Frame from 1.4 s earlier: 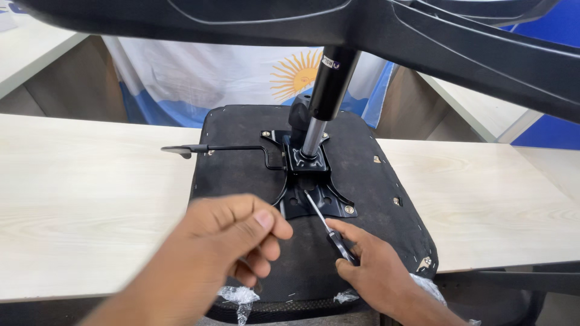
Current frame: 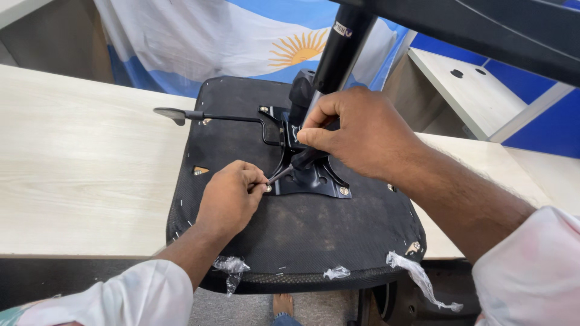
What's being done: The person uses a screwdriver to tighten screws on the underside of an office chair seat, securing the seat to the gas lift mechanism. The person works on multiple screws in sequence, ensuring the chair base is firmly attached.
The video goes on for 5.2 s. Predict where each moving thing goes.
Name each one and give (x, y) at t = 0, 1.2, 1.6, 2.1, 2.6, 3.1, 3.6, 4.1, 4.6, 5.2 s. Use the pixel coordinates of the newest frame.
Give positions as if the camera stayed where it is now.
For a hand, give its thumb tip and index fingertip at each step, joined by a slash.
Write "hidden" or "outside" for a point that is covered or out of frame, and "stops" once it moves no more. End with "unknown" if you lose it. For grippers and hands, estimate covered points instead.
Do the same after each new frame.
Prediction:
black-handled screwdriver: (301, 160) (289, 146) (282, 145) (288, 143) (289, 145) (288, 143) (297, 142) (291, 145) (293, 139) (307, 146)
right hand: (300, 137)/(309, 138) (281, 126)/(308, 119) (270, 134)/(288, 123) (277, 137)/(295, 128) (308, 152)/(300, 121) (269, 114)/(282, 114) (283, 115)/(312, 125) (287, 142)/(295, 126) (284, 132)/(283, 118) (305, 119)/(332, 132)

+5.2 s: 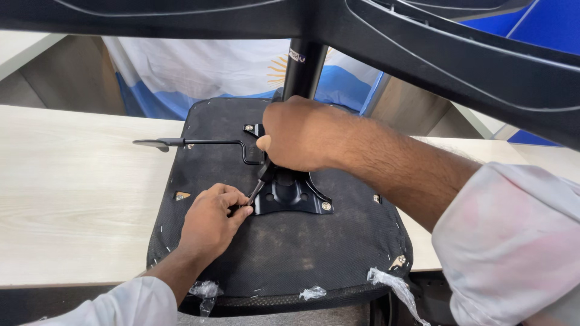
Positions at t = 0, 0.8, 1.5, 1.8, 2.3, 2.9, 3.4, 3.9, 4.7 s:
black-handled screwdriver: (266, 170) (259, 165) (240, 167) (243, 170) (251, 166) (244, 164) stops
right hand: (260, 145)/(292, 153) (257, 139)/(259, 137) (234, 140)/(237, 134) (231, 147)/(236, 154) (238, 125)/(268, 142) (245, 147)/(253, 138) (245, 146)/(249, 153) (242, 148)/(238, 148) (244, 149)/(237, 150)

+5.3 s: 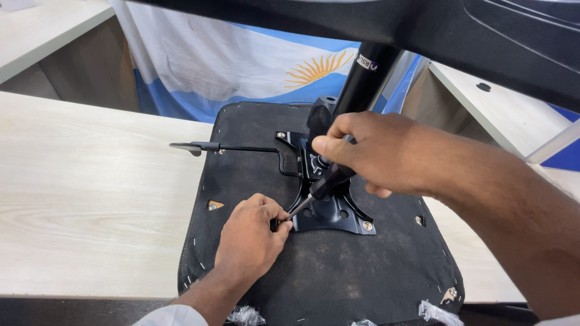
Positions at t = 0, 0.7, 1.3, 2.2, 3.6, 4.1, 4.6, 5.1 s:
black-handled screwdriver: (324, 186) (321, 184) (319, 184) (310, 185) (310, 185) (315, 182) (315, 186) (313, 181)
left hand: (289, 224)/(285, 221) (292, 225)/(287, 221) (294, 223)/(287, 219) (294, 218)/(291, 216) (300, 213)/(297, 211) (293, 218)/(294, 215) stops
right hand: (325, 149)/(344, 165) (327, 177)/(330, 169) (327, 184)/(322, 179) (312, 170)/(305, 138) (305, 169)/(320, 152) (329, 176)/(329, 163) (313, 169)/(319, 144) (314, 162)/(325, 167)

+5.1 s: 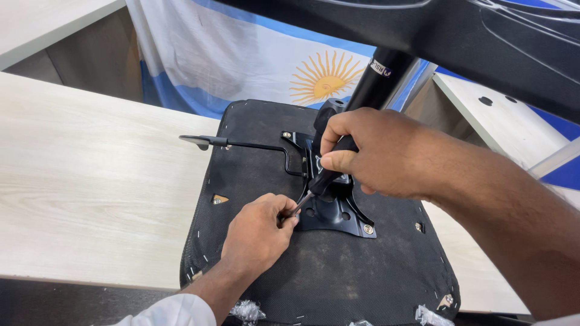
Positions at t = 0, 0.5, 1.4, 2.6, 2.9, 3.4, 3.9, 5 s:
left hand: (295, 219)/(294, 217) (299, 212)/(301, 211) (298, 211)/(300, 212) (295, 209)/(300, 213) (294, 213)/(300, 212) (301, 211)/(304, 208) (301, 211)/(303, 212) (295, 210)/(303, 216)
right hand: (324, 162)/(334, 168) (330, 181)/(327, 177) (319, 156)/(333, 160) (324, 161)/(334, 161) (333, 175)/(334, 168) (331, 175)/(324, 150) (319, 147)/(338, 154) (325, 189)/(315, 179)

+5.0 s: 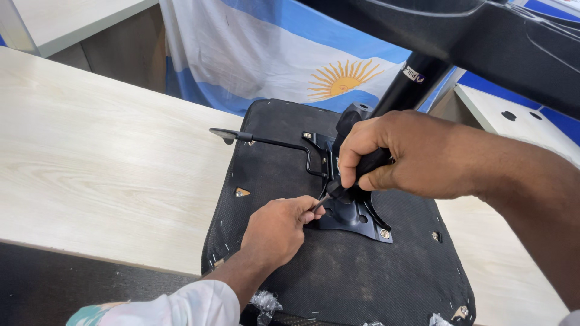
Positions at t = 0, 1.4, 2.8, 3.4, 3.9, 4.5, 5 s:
right hand: (348, 188)/(339, 177) (353, 157)/(365, 151) (349, 136)/(364, 144) (369, 167)/(352, 159) (370, 183)/(349, 178) (347, 171)/(358, 172) (354, 147)/(381, 153)

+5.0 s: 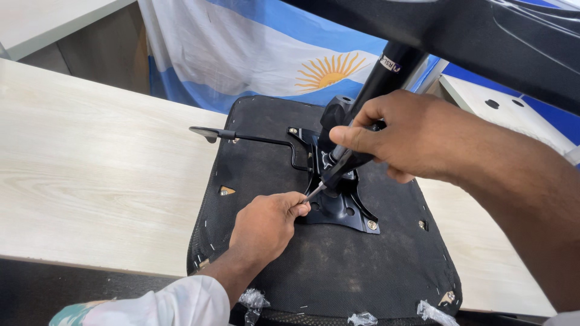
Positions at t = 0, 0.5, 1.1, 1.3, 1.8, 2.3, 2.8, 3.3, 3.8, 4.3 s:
left hand: (306, 203)/(305, 211) (303, 207)/(306, 206) (305, 203)/(306, 204) (305, 205)/(305, 204) (307, 208)/(307, 201) (332, 198)/(327, 182) (343, 191)/(332, 176) (343, 190)/(342, 178) (316, 204)/(321, 182) (299, 219)/(298, 211)
right hand: (338, 141)/(365, 145) (353, 160)/(356, 156) (338, 133)/(350, 130) (336, 137)/(346, 147) (344, 165)/(337, 167) (338, 185)/(329, 182) (338, 155)/(344, 138) (353, 172)/(347, 165) (355, 156)/(352, 141) (325, 147)/(332, 150)

